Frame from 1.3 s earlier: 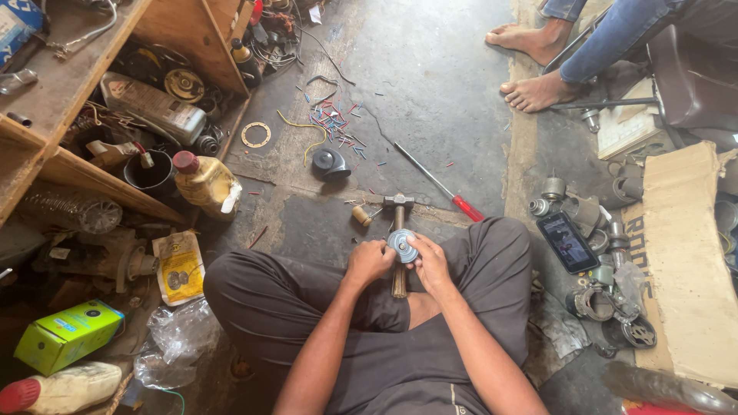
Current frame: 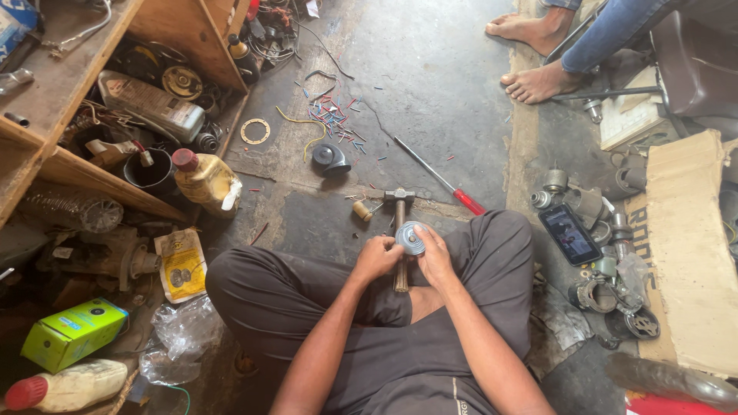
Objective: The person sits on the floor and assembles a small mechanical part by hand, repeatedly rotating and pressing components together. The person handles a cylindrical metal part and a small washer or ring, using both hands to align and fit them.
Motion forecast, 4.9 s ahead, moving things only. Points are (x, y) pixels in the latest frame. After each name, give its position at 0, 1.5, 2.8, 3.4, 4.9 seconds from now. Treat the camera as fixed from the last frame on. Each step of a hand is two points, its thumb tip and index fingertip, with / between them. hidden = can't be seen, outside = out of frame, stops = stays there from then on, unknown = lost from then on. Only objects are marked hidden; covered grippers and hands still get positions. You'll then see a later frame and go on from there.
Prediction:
right hand: (419, 229)/(411, 225) (408, 230)/(402, 228) (409, 234)/(399, 232) (405, 238)/(399, 231) (434, 226)/(411, 225)

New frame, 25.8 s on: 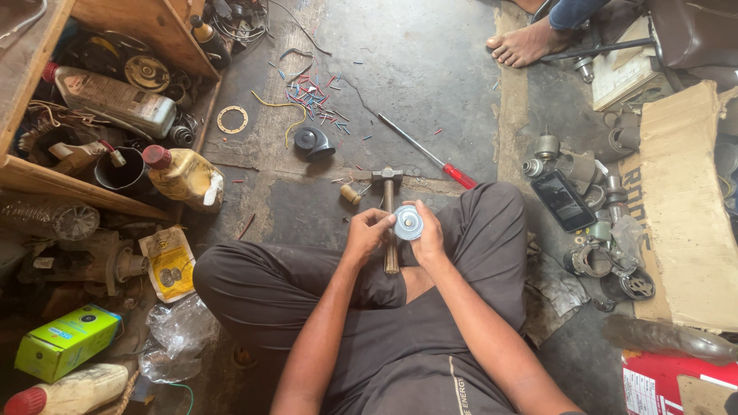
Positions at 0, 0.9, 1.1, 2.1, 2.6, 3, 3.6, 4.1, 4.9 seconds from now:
right hand: (423, 203)/(407, 204) (417, 205)/(403, 207) (418, 205)/(404, 207) (416, 206)/(402, 207) (418, 204)/(402, 205) (422, 203)/(406, 204) (420, 203)/(404, 204) (405, 212)/(394, 207) (410, 207)/(397, 204)

